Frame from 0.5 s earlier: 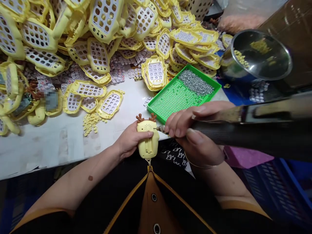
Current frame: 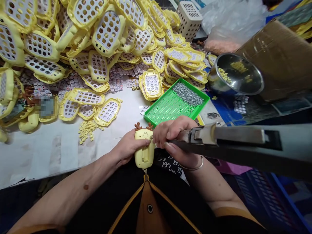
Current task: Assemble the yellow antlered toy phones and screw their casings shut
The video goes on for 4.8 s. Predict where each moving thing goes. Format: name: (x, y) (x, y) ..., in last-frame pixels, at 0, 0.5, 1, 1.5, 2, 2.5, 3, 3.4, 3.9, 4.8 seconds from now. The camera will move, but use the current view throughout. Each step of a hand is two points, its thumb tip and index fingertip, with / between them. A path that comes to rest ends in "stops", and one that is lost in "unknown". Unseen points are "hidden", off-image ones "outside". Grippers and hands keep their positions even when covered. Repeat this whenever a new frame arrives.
yellow antlered toy phone: (144, 148) (144, 146) (145, 145) (145, 148) (143, 150) (144, 151) (145, 152) (140, 138) (140, 136) (139, 133)
electric screwdriver: (239, 143) (270, 126) (263, 114) (228, 148) (209, 142) (232, 144) hidden (284, 131) (264, 118) (230, 170)
left hand: (153, 142)/(150, 133) (152, 140)/(148, 131) (154, 140)/(150, 130) (154, 146)/(151, 137) (151, 147)/(149, 141) unknown
right hand: (158, 148)/(169, 139) (218, 126)/(227, 115) (197, 117)/(204, 107) (191, 156)/(203, 139) (149, 148)/(157, 144) (149, 152)/(159, 146) (174, 167)/(181, 152) (202, 127)/(208, 116) (195, 120)/(198, 111) (165, 163)/(174, 161)

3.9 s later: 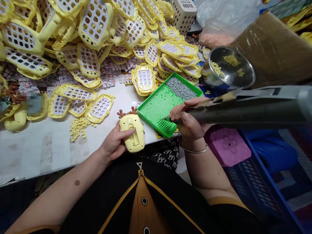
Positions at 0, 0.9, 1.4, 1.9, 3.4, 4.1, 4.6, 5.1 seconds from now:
yellow antlered toy phone: (132, 133) (131, 129) (131, 129) (129, 124) (128, 125) (127, 124) (118, 123) (113, 131)
electric screwdriver: (246, 109) (204, 164) (224, 165) (242, 131) (197, 162) (176, 149) (238, 176) hidden
left hand: (137, 128)/(133, 117) (136, 125)/(131, 115) (137, 130)/(131, 119) (135, 124)/(127, 115) (132, 123)/(126, 117) (131, 123)/(126, 117) (122, 123)/(115, 112) (105, 127)/(112, 121)
right hand: (183, 114)/(186, 105) (152, 158)/(159, 154) (158, 158)/(161, 148) (192, 133)/(201, 119) (161, 163)/(163, 150) (129, 153)/(137, 150) (183, 163)/(194, 150) unknown

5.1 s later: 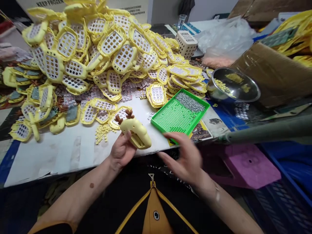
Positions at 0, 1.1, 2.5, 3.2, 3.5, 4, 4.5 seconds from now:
yellow antlered toy phone: (136, 133) (123, 147) (134, 148) (117, 161) (115, 176) (115, 183) hidden
left hand: (132, 128)/(134, 125) (116, 152)/(117, 140) (129, 150)/(135, 146) (114, 177)/(116, 162) (114, 185)/(115, 187) (115, 184)/(118, 178) (22, 206)/(15, 187)

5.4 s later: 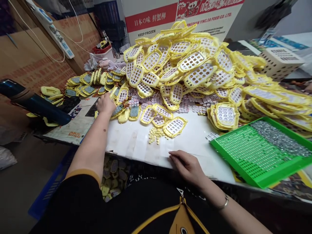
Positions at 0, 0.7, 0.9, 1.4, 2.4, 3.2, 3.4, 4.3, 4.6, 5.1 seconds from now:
antlered phone half with circuit board: (134, 112) (134, 112) (134, 112) (134, 112) (146, 122) (173, 124) (167, 134) (162, 135) (152, 133) (145, 133)
yellow back casing: (124, 116) (124, 120) (124, 121) (124, 124) (133, 128) stops
yellow perforated front shell: (175, 126) (175, 126) (175, 126) (175, 126) (175, 126) (175, 126) (175, 126) (175, 126) (178, 126) (176, 113)
left hand: (113, 102)/(110, 94) (132, 116)/(132, 110) (126, 112)/(128, 106) (127, 127)/(131, 118) (113, 122)/(117, 114) (153, 117)/(155, 115) (159, 118)/(176, 123) (152, 124)/(172, 122) (140, 120)/(162, 117) (131, 122)/(154, 114)
right hand: (173, 157)/(168, 156) (173, 157)/(168, 155) (173, 156)/(167, 155) (173, 158)/(168, 156) (152, 129)/(141, 125) (175, 136)/(169, 131) (170, 146)/(163, 140) (216, 116)/(218, 115) (185, 132)/(183, 134) (183, 116)/(176, 117)

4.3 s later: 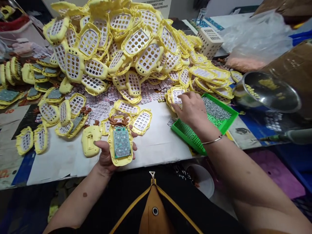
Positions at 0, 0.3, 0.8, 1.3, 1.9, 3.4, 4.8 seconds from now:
antlered phone half with circuit board: (121, 143) (110, 143) (98, 149) (113, 149) (120, 148) (141, 138) (149, 145)
yellow front shell with keypad: (178, 96) (178, 96) (178, 96) (176, 95) (180, 92) (146, 139) (144, 150)
yellow perforated front shell: (142, 122) (141, 122) (137, 108) stops
left hand: (96, 142)/(129, 125) (77, 142)/(117, 121) (55, 155)/(104, 122) (80, 152)/(121, 127) (92, 146)/(130, 131) (151, 150)/(144, 127) (148, 144)/(143, 133)
right hand: (170, 104)/(172, 103) (148, 128)/(147, 130) (142, 112)/(137, 113) (169, 99)/(179, 92) (174, 96)/(184, 85) (146, 152)/(141, 129) (152, 152)/(146, 147)

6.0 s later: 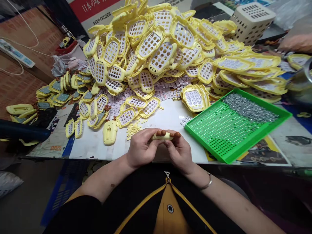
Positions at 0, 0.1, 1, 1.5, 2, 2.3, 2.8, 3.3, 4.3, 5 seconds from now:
antlered phone half with circuit board: (162, 136) (162, 134) (159, 131) (142, 122) (145, 127) (151, 126) (154, 125) (184, 144) (184, 144) (182, 153)
yellow front shell with keypad: (162, 138) (162, 136) (159, 135) (139, 126) (142, 130) (149, 129) (152, 128) hidden hidden hidden
left hand: (162, 140)/(164, 132) (161, 139)/(164, 129) (157, 138)/(156, 127) (137, 123)/(141, 119) (138, 123)/(147, 123) (151, 129)/(151, 121) (148, 122)/(160, 122) (186, 139)/(188, 130) (193, 139)/(190, 136) (193, 148)/(188, 141)
right hand: (165, 139)/(161, 133) (165, 139)/(162, 132) (165, 134)/(164, 125) (146, 138)/(154, 135) (149, 144)/(159, 140) (151, 135)/(163, 134) (149, 142)/(155, 142) unknown

